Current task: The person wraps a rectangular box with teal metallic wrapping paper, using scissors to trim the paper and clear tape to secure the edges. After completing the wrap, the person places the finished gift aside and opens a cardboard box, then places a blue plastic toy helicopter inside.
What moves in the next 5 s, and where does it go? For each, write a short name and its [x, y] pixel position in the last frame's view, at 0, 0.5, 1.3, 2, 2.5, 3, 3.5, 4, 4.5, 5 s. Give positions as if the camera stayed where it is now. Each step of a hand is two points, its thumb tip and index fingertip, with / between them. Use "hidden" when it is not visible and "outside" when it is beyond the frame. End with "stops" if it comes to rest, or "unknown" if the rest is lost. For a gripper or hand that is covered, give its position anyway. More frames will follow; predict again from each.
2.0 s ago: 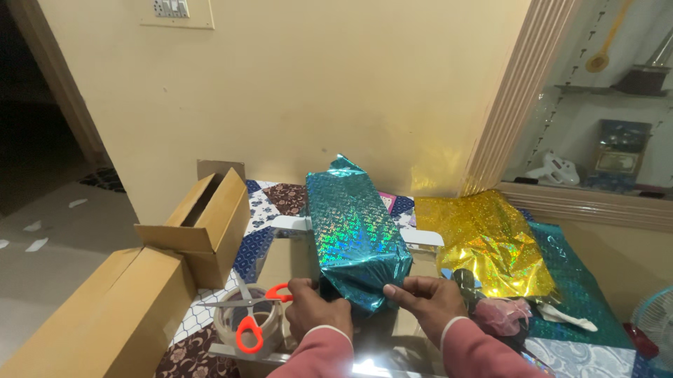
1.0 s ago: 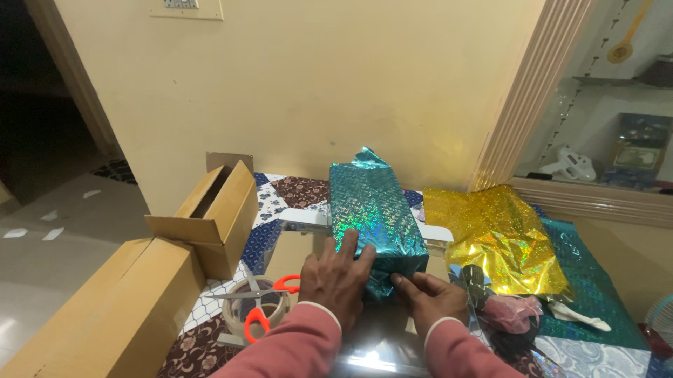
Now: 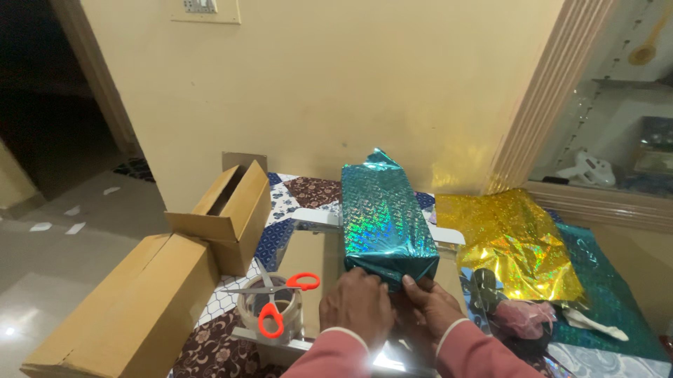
box wrapped in teal metallic paper: [386, 220] [380, 227] [382, 224] [381, 225] [376, 227] [374, 228] [375, 226] [376, 230] stops
roll of clear tape: [269, 299] [269, 299] [269, 299] [269, 299] [269, 299] [269, 299] [269, 299] [269, 299] [269, 299] [255, 303]
left hand: [386, 288]/[377, 294] [377, 295]/[370, 300] [378, 290]/[372, 299] [374, 292]/[366, 293] [368, 291]/[353, 291] [366, 286]/[352, 292] [368, 285]/[352, 289] [377, 311]/[365, 324] [355, 319]/[343, 330] [258, 303]/[252, 313]
right hand: [407, 280]/[399, 279] [402, 283]/[404, 283] [404, 277]/[396, 277] [400, 276]/[397, 278] [409, 292]/[433, 279] [410, 283]/[423, 234] [395, 278]/[406, 229] [398, 281]/[407, 229] [413, 286]/[430, 234] [258, 309]/[285, 268]

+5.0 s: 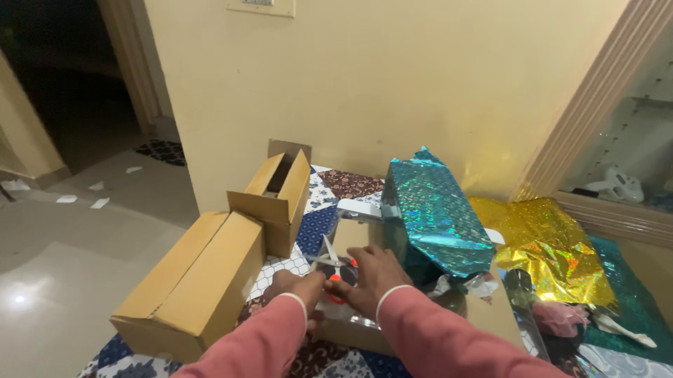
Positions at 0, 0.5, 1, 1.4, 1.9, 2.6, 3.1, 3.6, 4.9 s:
orange-handled scissors: [336, 271] [375, 246] [467, 141] [494, 125] [474, 126] [479, 131] [462, 140] [465, 131] [452, 181]
roll of clear tape: [328, 279] [344, 242] [408, 164] [425, 166] [422, 175] [428, 185] [404, 189] [389, 218] [369, 221]
left hand: [323, 281]/[313, 290] [341, 244]/[331, 251] [410, 180]/[391, 165] [425, 184]/[411, 164] [458, 187]/[427, 179] [451, 188]/[419, 198] [421, 184]/[399, 175] [398, 173]/[399, 182] [364, 167]/[371, 182]
right hand: [326, 286]/[348, 252] [365, 252]/[375, 244] [444, 134]/[446, 125] [448, 140]/[463, 134] [439, 140]/[445, 130] [446, 144]/[447, 132] [431, 165]/[429, 143] [434, 141]/[425, 127] [447, 203]/[416, 178]

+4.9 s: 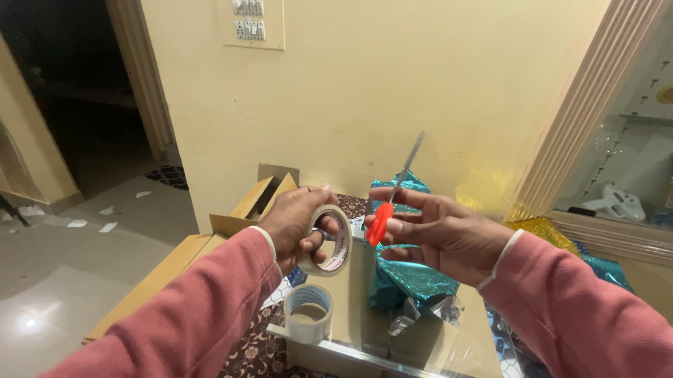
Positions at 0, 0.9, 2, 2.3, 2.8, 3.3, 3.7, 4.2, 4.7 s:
orange-handled scissors: [391, 200] [386, 237] [382, 230] [380, 233] [382, 234] [384, 262] [323, 300] [323, 308] [321, 310]
roll of clear tape: [326, 239] [319, 241] [322, 249] [324, 248] [324, 250] [294, 237] [260, 248] [282, 256] [299, 266]
cut piece of clear tape: hidden hidden hidden hidden hidden [300, 181] [273, 200] [309, 224] [324, 236]
left hand: [324, 187]/[334, 201] [322, 181]/[339, 191] [332, 187]/[345, 200] [333, 187]/[345, 201] [331, 188]/[344, 201] [290, 176]/[306, 186] [265, 189]/[281, 201] [307, 215]/[317, 226] [321, 228]/[327, 241]
right hand: [394, 221]/[372, 197] [397, 246]/[386, 237] [394, 248]/[373, 237] [390, 245]/[375, 239] [397, 246]/[373, 238] [383, 270]/[379, 255] [331, 314]/[340, 289] [321, 313]/[337, 294] [321, 324]/[343, 308]

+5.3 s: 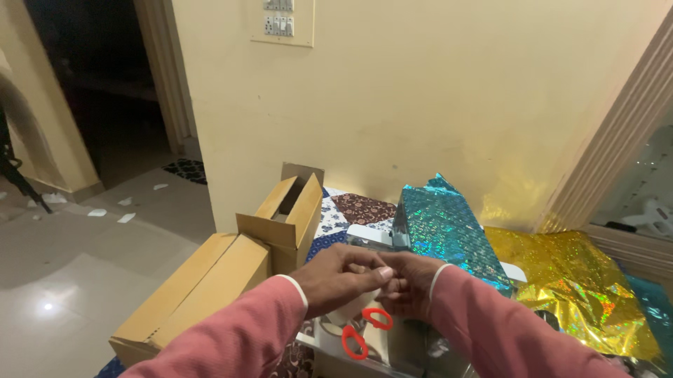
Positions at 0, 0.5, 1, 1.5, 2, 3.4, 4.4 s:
roll of clear tape: [363, 294] [346, 305] stops
cut piece of clear tape: [387, 271] [345, 242] [382, 243] [445, 257] [520, 266] [503, 307] hidden
left hand: [391, 276]/[391, 284] [342, 237]/[348, 249] [373, 237]/[378, 249] [447, 247]/[447, 256] [519, 261]/[520, 265] [449, 309]/[456, 301] [435, 332]/[437, 327]
right hand: [375, 253]/[375, 268] [365, 280]/[368, 284] [395, 247]/[387, 253] [457, 269]/[449, 263] [530, 283]/[514, 276] [515, 316]/[501, 313] [516, 325]/[506, 327]

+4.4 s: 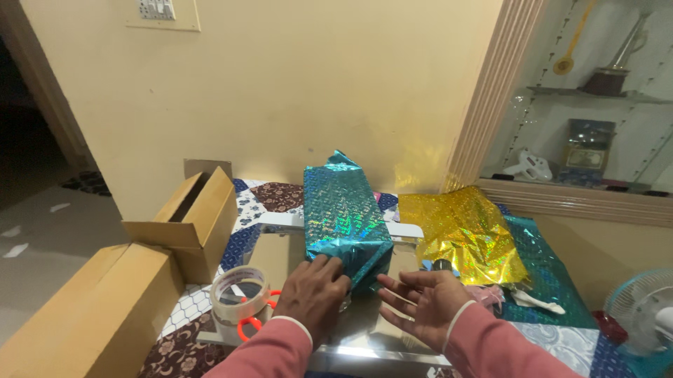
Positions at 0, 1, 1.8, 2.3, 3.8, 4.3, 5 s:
box wrapped in teal metallic paper: [345, 218] [349, 218] [344, 221] [343, 214] [374, 191] [379, 188] [366, 203]
left hand: [338, 295]/[339, 290] [340, 294]/[347, 272] [334, 285]/[338, 285] [345, 277]/[339, 279] [371, 188]/[344, 184] [373, 188]/[348, 139] [379, 187]/[371, 172]
right hand: [405, 273]/[398, 277] [380, 265]/[366, 265] [406, 269]/[403, 270] [387, 254]/[389, 252] [431, 139]/[430, 137] [403, 160]/[405, 157] [398, 152]/[399, 154]

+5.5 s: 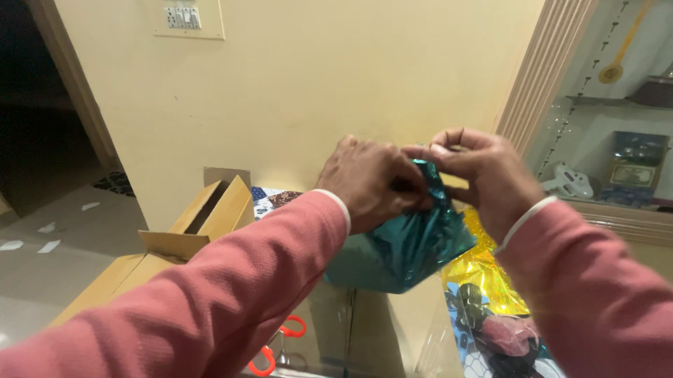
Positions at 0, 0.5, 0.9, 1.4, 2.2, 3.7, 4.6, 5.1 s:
box wrapped in teal metallic paper: [397, 233] [402, 232] [399, 232] [399, 234] [376, 235] [355, 238] [353, 230] [391, 230]
cut piece of clear tape: [431, 149] [458, 153] [433, 189] [440, 185] [407, 190] [375, 200] hidden hidden
left hand: [422, 209]/[422, 200] [429, 195]/[416, 180] [428, 195]/[413, 181] [423, 196]/[409, 184] [401, 193]/[380, 184] [372, 206]/[356, 150] [375, 191]/[350, 140] [348, 284]/[350, 170]
right hand: [437, 149]/[437, 148] [466, 149]/[455, 150] [446, 187]/[435, 187] [453, 183]/[447, 187] [420, 192]/[410, 192] [378, 189]/[388, 185] [380, 188]/[376, 192] [471, 203]/[458, 215]

